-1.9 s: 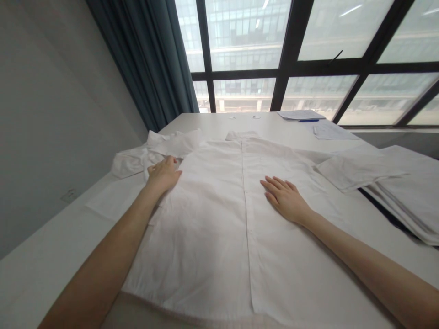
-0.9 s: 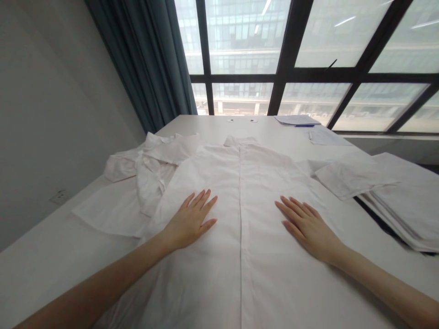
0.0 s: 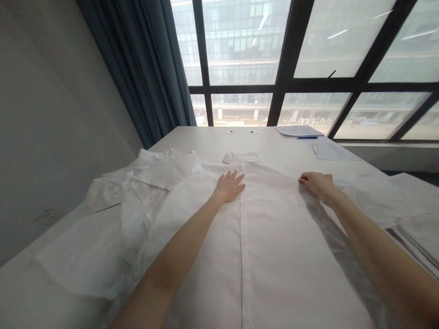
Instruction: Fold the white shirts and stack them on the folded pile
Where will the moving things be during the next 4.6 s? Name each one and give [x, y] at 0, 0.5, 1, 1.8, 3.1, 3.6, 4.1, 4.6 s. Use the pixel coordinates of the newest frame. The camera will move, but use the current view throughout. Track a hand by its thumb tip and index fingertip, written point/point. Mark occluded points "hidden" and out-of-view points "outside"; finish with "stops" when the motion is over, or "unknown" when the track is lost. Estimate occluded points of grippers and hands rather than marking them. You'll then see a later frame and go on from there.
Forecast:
left hand: [245, 185]/[244, 175] [244, 184]/[243, 175] [244, 184]/[243, 175] [228, 173]/[228, 167] [230, 170]/[221, 162] [224, 170]/[224, 167] [233, 175]/[229, 165] [218, 168]/[213, 163]
right hand: [300, 178]/[300, 182] [303, 181]/[308, 188] [311, 164]/[309, 167] unknown

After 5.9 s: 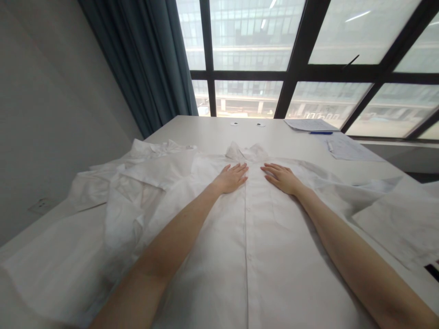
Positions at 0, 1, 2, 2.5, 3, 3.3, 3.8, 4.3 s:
left hand: [247, 177]/[250, 169] [249, 179]/[248, 168] [239, 172]/[234, 161] [238, 172]/[233, 162] [238, 170]/[231, 158] [230, 167]/[230, 151] [236, 173]/[240, 165] [234, 168]/[236, 165]
right hand: [266, 175]/[261, 169] [267, 173]/[264, 165] [272, 169]/[272, 163] [271, 166]/[272, 159] [264, 155]/[261, 151] [272, 167]/[265, 165] [259, 167]/[255, 169] [268, 164]/[266, 160]

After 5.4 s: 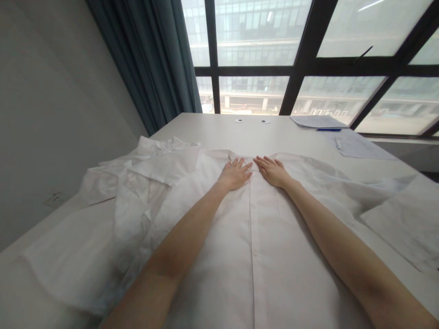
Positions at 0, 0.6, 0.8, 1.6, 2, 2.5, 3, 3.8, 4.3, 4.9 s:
left hand: [251, 173]/[251, 164] [239, 168]/[235, 159] [247, 167]/[244, 157] [240, 166]/[235, 157] [237, 165]/[234, 155] [247, 169]/[247, 160] [246, 168]/[244, 160] [240, 166]/[238, 157] [223, 166]/[220, 158] [229, 201]/[229, 184]
right hand: [260, 168]/[253, 160] [269, 167]/[267, 157] [268, 165]/[261, 157] [266, 166]/[269, 157] [264, 165]/[263, 154] [255, 169]/[253, 160] [266, 163]/[262, 160] [273, 162]/[269, 159] [286, 169]/[285, 162] [277, 199]/[273, 186]

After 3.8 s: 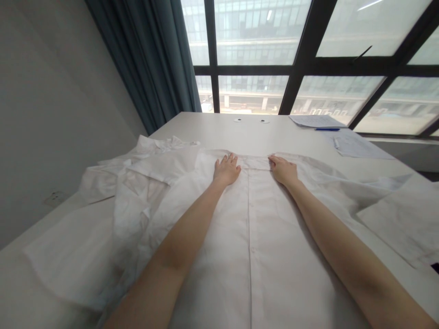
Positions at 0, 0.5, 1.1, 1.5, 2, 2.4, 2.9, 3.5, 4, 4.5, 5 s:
left hand: [239, 166]/[237, 157] [222, 165]/[219, 157] [228, 200]/[228, 183] [184, 194]/[188, 182] [240, 303]/[246, 259] [179, 291]/[188, 253] [172, 298]/[186, 262] outside outside outside/[217, 276] outside/[206, 269]
right hand: [272, 162]/[268, 158] [285, 168]/[284, 161] [276, 198]/[272, 185] [320, 207]/[315, 193] [284, 294]/[268, 258] [356, 311]/[343, 267] [376, 317]/[351, 275] outside/[324, 316] [411, 261]/[394, 243] [400, 234]/[392, 224] outside/[264, 328]

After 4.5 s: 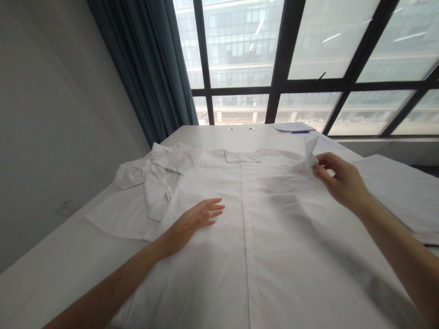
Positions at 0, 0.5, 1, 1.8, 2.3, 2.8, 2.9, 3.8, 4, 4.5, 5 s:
left hand: [210, 212]/[221, 204] [215, 235]/[214, 208] [185, 214]/[196, 213] [204, 228]/[208, 227] [210, 237]/[216, 242] [194, 221]/[200, 212] [195, 221]/[201, 213] [216, 273]/[218, 256] [210, 266]/[218, 256] [208, 256]/[215, 259] [216, 264]/[220, 268]
right hand: [313, 169]/[311, 167] [256, 217]/[247, 217] [300, 188]/[289, 184] [292, 187]/[285, 182] [293, 186]/[288, 185] [294, 187]/[289, 186] [293, 188]/[288, 187] [301, 186]/[297, 179] [303, 185]/[301, 181] [300, 186]/[297, 185] [304, 187]/[299, 184]

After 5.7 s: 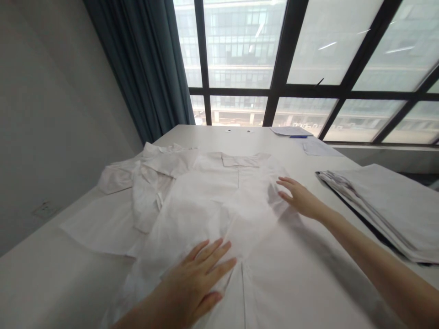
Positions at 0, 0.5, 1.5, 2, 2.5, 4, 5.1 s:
left hand: [212, 288]/[238, 264] [221, 304]/[238, 264] [223, 277]/[234, 263] [207, 265]/[228, 245] [192, 237]/[199, 229] [207, 260]/[222, 254] [200, 264]/[225, 252]
right hand: [279, 192]/[274, 184] [268, 174]/[270, 168] [265, 164]/[267, 159] [277, 182]/[273, 176] [300, 181]/[301, 183] [242, 232]/[233, 237] [242, 226]/[233, 226]

